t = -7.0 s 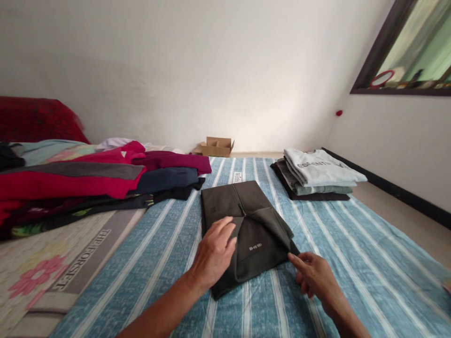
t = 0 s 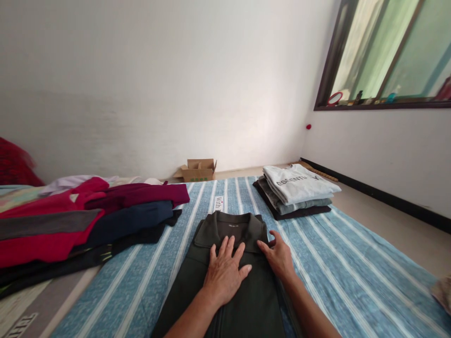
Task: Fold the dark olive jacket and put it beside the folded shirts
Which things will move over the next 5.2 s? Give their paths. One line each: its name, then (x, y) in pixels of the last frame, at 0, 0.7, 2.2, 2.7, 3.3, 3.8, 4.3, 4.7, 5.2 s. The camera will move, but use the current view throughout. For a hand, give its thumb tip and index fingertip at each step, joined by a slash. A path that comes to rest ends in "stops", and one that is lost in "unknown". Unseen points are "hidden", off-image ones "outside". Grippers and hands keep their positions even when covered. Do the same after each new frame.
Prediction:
right hand: (261, 240)/(270, 231) (257, 244)/(268, 241) (259, 253)/(267, 263) stops

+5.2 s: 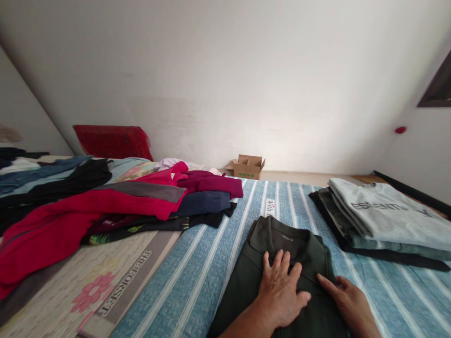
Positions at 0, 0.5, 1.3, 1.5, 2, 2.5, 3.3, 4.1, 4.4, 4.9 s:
dark olive zip jacket: (280, 285) (280, 285) (280, 285) (280, 285) (280, 285) (280, 285) (280, 285) (279, 274) stops
left hand: (316, 297)/(302, 265) (313, 297)/(301, 266) (312, 295)/(302, 266) (313, 296)/(302, 266) (314, 295)/(302, 264) (312, 293)/(301, 263) (314, 268)/(310, 248) (314, 240)/(315, 229) (315, 242)/(316, 231) (316, 242)/(317, 232)
right hand: (318, 274)/(326, 290) (318, 275)/(327, 291) (318, 275)/(329, 292) (318, 275)/(327, 291) (318, 274)/(326, 289) (319, 271)/(324, 276) (319, 264)/(330, 258) (321, 260)/(337, 253) stops

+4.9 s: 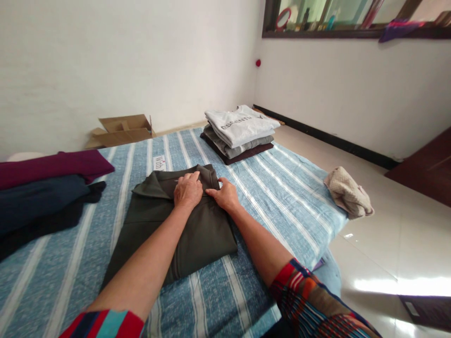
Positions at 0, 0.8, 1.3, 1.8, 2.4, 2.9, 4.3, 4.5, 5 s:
dark olive zip jacket: (177, 226) (177, 226) (175, 227) (177, 233) (181, 237) (180, 237) (182, 238) stops
left hand: (199, 180)/(200, 173) (199, 181)/(200, 173) (197, 183)/(199, 175) (196, 186)/(199, 178) (196, 188)/(199, 181) stops

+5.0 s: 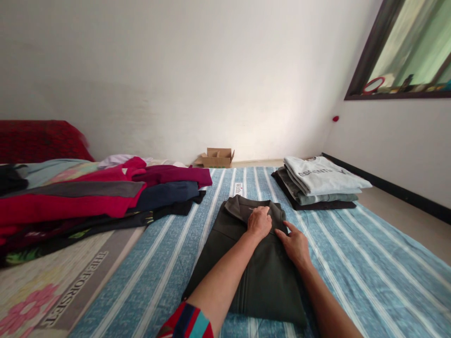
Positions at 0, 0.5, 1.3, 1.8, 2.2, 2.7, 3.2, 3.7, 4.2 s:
dark olive zip jacket: (251, 260) (251, 260) (249, 259) (249, 259) (247, 256) (244, 252) (276, 258) (385, 271) (427, 278)
left hand: (268, 216)/(270, 212) (231, 214)/(234, 207) (222, 224)/(215, 231) (223, 226)/(218, 229) (226, 226)/(226, 226) (228, 226)/(227, 212) (255, 223)/(249, 203) (333, 234)/(321, 211) (378, 244)/(361, 218)
right hand: (278, 228)/(284, 222) (278, 229)/(285, 223) (279, 230)/(284, 241) (279, 232)/(284, 245) unknown

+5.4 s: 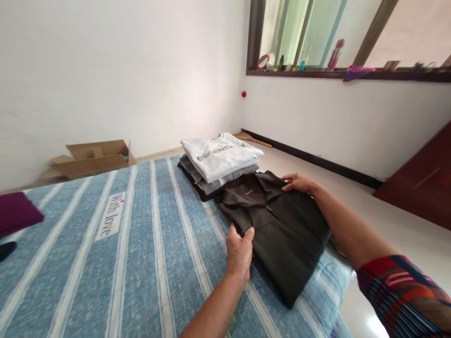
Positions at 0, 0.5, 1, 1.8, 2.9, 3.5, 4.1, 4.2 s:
right hand: (282, 191)/(276, 183) (281, 196)/(284, 195) unknown

